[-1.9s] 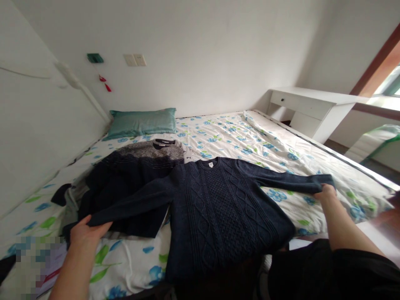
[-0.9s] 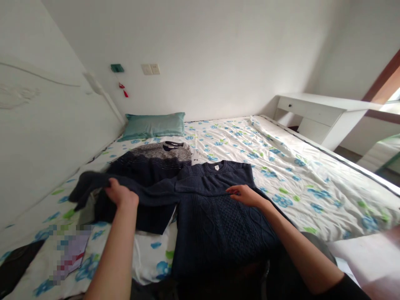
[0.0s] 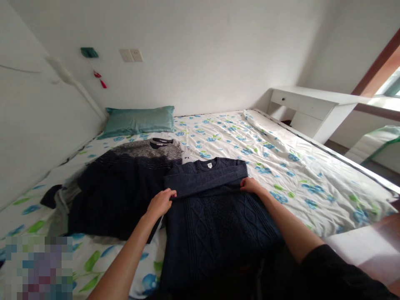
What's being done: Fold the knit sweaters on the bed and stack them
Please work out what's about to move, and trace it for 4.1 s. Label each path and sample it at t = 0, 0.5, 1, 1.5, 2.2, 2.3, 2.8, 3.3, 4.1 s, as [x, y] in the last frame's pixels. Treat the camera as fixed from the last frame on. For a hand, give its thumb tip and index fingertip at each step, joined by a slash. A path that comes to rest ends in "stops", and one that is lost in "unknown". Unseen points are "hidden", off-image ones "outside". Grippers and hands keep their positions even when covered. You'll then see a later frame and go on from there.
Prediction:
left hand: [169, 202]/[177, 201] [179, 204]/[184, 201] [174, 206]/[180, 204] [186, 200]/[194, 193] [183, 197]/[188, 195] [183, 198]/[189, 195] [180, 198]/[184, 196] unknown
right hand: [243, 189]/[242, 187] [246, 178]/[246, 178] [250, 179]/[250, 180] [225, 192]/[224, 193] [229, 195]/[227, 193] [231, 196]/[227, 194] [232, 194]/[229, 192] [247, 178]/[253, 176] [241, 173]/[243, 174]

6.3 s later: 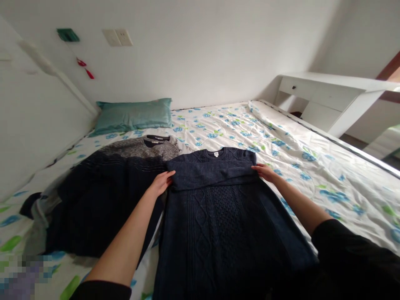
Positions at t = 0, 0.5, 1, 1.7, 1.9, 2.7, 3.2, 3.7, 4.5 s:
navy cable-knit sweater: [224, 208] [222, 214] [227, 237] [233, 247] [227, 237] [231, 245] [233, 250] [236, 259] [222, 235]
left hand: [179, 173]/[175, 172] [169, 170]/[166, 165] unknown
right hand: [249, 167]/[251, 166] [255, 160]/[258, 156] [285, 210]/[278, 207] [279, 216]/[278, 202] [283, 220]/[281, 208] [284, 223]/[290, 223] [285, 230]/[299, 232] [291, 224]/[292, 221] [277, 207]/[282, 210]

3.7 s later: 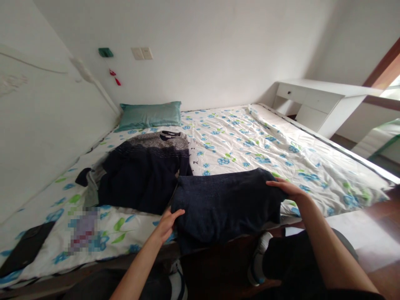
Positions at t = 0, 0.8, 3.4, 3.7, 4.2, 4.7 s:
navy cable-knit sweater: [226, 205] [218, 194] [294, 171] stops
navy sweater with speckled grey shoulders: [147, 171] [147, 171] [147, 171] [142, 173] [172, 205] [198, 221]
left hand: [186, 210]/[184, 206] [180, 195]/[177, 192] [175, 200]/[175, 191] [155, 207]/[158, 201] [219, 258]/[217, 248] [175, 194]/[177, 186]
right hand: [263, 184]/[265, 184] [258, 177]/[262, 180] [316, 169]/[316, 169] [235, 180]/[233, 178] unknown

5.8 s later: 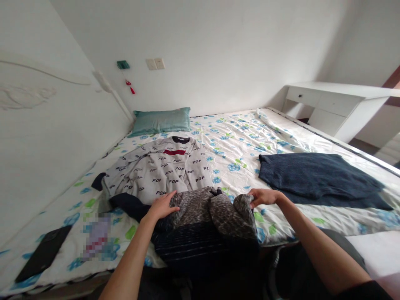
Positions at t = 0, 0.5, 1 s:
navy sweater with speckled grey shoulders: [206, 246] [230, 216] [221, 206]
left hand: [178, 208]/[177, 195] [105, 167]/[100, 166] [121, 121]/[111, 122]
right hand: [250, 211]/[250, 210] [345, 134]/[335, 140] unknown

